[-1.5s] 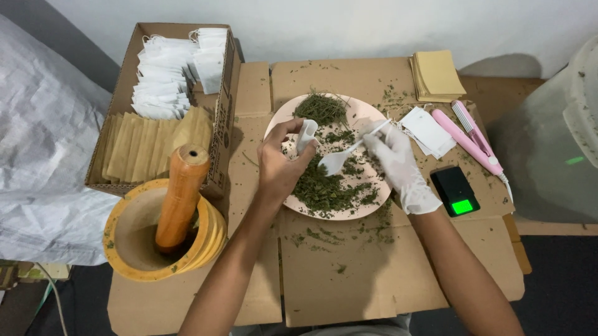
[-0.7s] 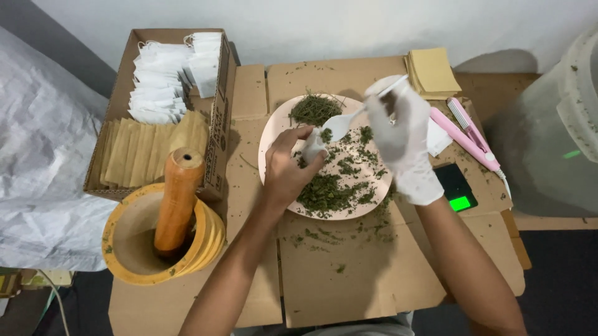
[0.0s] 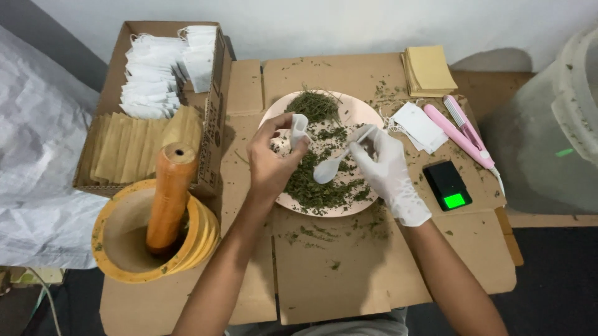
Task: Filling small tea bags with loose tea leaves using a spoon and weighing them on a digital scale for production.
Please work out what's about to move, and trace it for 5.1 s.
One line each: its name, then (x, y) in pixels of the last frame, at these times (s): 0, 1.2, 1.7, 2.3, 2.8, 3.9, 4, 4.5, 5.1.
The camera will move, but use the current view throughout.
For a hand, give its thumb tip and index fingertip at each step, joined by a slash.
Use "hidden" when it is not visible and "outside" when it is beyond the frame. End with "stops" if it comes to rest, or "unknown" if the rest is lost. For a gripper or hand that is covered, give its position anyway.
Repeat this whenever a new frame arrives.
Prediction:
white plastic spoon: (343, 155) (377, 111) (357, 110) (337, 156) (324, 161) stops
small white tea bag: (299, 131) (309, 141) (311, 142) (290, 137) (382, 170) (458, 169) stops
left hand: (307, 141)/(294, 118) (319, 149)/(306, 123) (318, 148)/(307, 122) (292, 139)/(298, 130) (383, 155)/(399, 151) (445, 149)/(443, 143) (444, 150)/(442, 142) (445, 150)/(441, 141) (439, 144)/(437, 136)
right hand: (357, 145)/(351, 144) (394, 97)/(386, 98) (372, 99)/(366, 99) (340, 163)/(339, 158) (399, 174)/(401, 167) (498, 182)/(500, 181) (498, 182)/(500, 181) (500, 181)/(500, 181) (477, 171)/(493, 162)

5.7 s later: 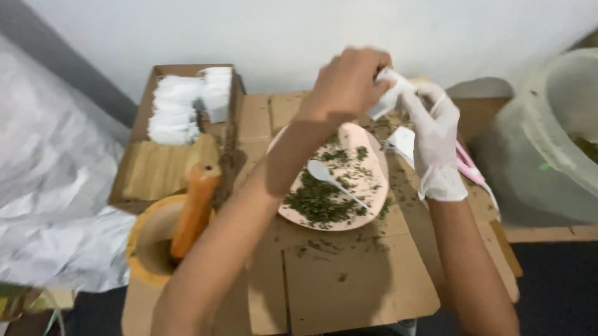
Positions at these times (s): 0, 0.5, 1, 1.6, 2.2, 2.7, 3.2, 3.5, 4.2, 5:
small white tea bag: (389, 93) (231, 81) (211, 99) (210, 104) (210, 105) (214, 99) (202, 96) (189, 92) hidden hidden
small white tea bag: hidden hidden hidden hidden hidden hidden hidden hidden (415, 144) (441, 150)
left hand: (390, 82)/(379, 88) (221, 64)/(218, 64) (198, 97)/(199, 86) (202, 95)/(204, 94) (197, 92)/(202, 91) (205, 94)/(207, 90) (184, 79)/(194, 70) (152, 51)/(153, 32) (392, 211)/(389, 212) (429, 147)/(423, 141)
right hand: (404, 95)/(403, 97) (238, 63)/(240, 58) (208, 88)/(209, 79) (211, 95)/(218, 91) (212, 90)/(219, 82) (213, 116)/(215, 113) (200, 114)/(202, 112) (219, 107)/(213, 105) (421, 157)/(423, 147) (461, 145)/(465, 129)

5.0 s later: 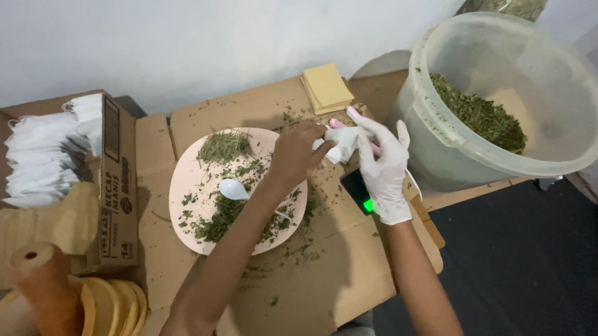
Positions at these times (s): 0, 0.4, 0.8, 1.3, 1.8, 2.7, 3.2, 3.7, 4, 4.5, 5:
white plastic spoon: (245, 196) (245, 196) (245, 196) (245, 196) (245, 196) (245, 196) (245, 196) (256, 194) (234, 174) (278, 169) (258, 196)
small white tea bag: (342, 144) (265, 158) (200, 180) (200, 190) (209, 195) (214, 194) (192, 192) (158, 188) (155, 189) (158, 188) (168, 191)
left hand: (332, 142)/(326, 136) (269, 171)/(262, 182) (211, 181)/(195, 181) (199, 184)/(205, 191) (206, 195)/(206, 197) (227, 201)/(206, 176) (210, 193)/(187, 175) (180, 185)/(152, 169) (179, 186)/(150, 170) (185, 185)/(153, 168) (192, 189)/(163, 170)
right hand: (358, 136)/(356, 120) (290, 174)/(311, 136) (209, 188)/(199, 169) (209, 194)/(206, 168) (211, 202)/(212, 193) (218, 189)/(216, 195) (231, 180)/(228, 175) (261, 202)/(265, 193) (238, 179)/(233, 175) (287, 170)/(287, 170) (259, 193)/(257, 195)

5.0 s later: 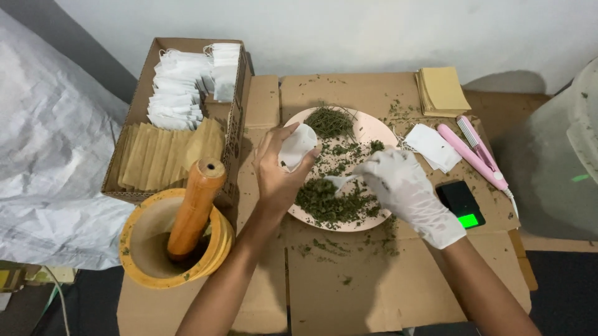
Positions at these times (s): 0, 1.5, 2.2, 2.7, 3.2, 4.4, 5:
white plastic spoon: (350, 178) (354, 147) (358, 142) (353, 149) (366, 159) (368, 190) (356, 177)
small white tea bag: (298, 147) (324, 166) (325, 162) (327, 166) (308, 150) stops
left hand: (321, 152)/(298, 127) (342, 176)/(327, 144) (338, 173)/(325, 142) (339, 174)/(328, 145) (327, 161)/(309, 134) (324, 164)/(311, 142) (323, 162)/(312, 135)
right hand: (363, 175)/(359, 176) (391, 137)/(377, 144) (366, 137)/(371, 135) (355, 145)/(354, 139) (390, 160)/(383, 156) (390, 178)/(381, 181) (376, 168)/(368, 172)

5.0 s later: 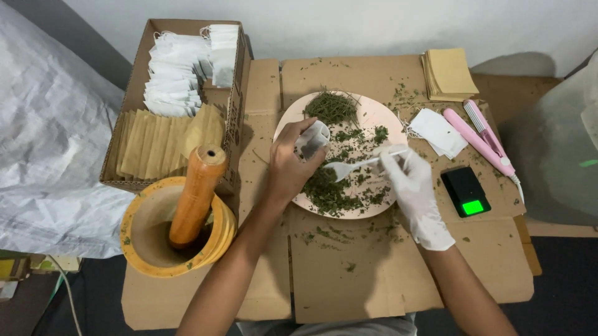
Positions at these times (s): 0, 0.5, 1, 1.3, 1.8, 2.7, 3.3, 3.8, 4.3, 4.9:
white plastic spoon: (363, 163) (393, 124) (352, 133) (355, 155) (367, 165) (350, 167) (399, 129) (353, 140) (326, 151) (350, 161)
small white tea bag: (312, 140) (321, 145) (320, 145) (303, 129) (303, 131) (305, 133) (320, 142) (328, 150) (329, 150) (316, 139)
left hand: (328, 148)/(317, 120) (335, 152)/(325, 120) (337, 154)/(328, 124) (319, 142)/(304, 114) (320, 140)/(301, 112) (324, 139)/(305, 111) (337, 152)/(324, 120) (340, 156)/(329, 125) (323, 138)/(324, 132) (293, 123)/(305, 118)
right hand: (383, 154)/(374, 158) (426, 107)/(414, 112) (367, 139)/(365, 136) (382, 151)/(371, 148) (388, 153)/(380, 158) (372, 157)/(364, 163) (429, 109)/(417, 114) (378, 113)/(368, 119) (340, 130)/(341, 125) (368, 158)/(371, 144)

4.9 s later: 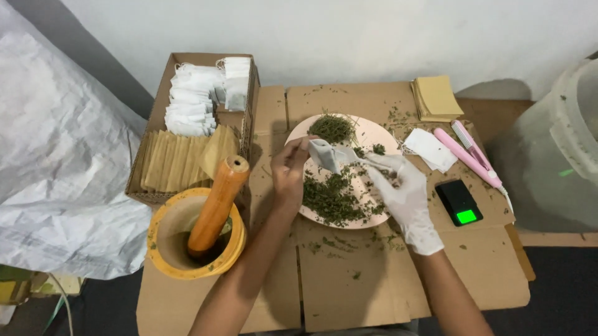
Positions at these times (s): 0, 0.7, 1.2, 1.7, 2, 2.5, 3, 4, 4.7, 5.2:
white plastic spoon: (363, 161) (349, 163) stops
small white tea bag: (324, 155) (346, 161) (339, 174) (337, 174) (337, 174) (344, 168) (349, 166) (455, 182) (476, 189) (470, 189)
left hand: (304, 141)/(314, 137) (336, 158)/(339, 158) (337, 161)/(339, 163) (336, 159)/(338, 164) (338, 160)/(340, 162) (346, 164)/(341, 167) (351, 169)/(350, 164) (444, 176)/(440, 178) (462, 171)/(460, 176) (454, 171)/(451, 177)
right hand: (370, 170)/(373, 158) (357, 160)/(354, 157) (348, 169)/(352, 155) (346, 176)/(348, 172) (343, 177)/(344, 173) (354, 169)/(357, 162) (358, 164)/(367, 157) (474, 185)/(484, 175) (513, 193)/(523, 186) (514, 194)/(516, 190)

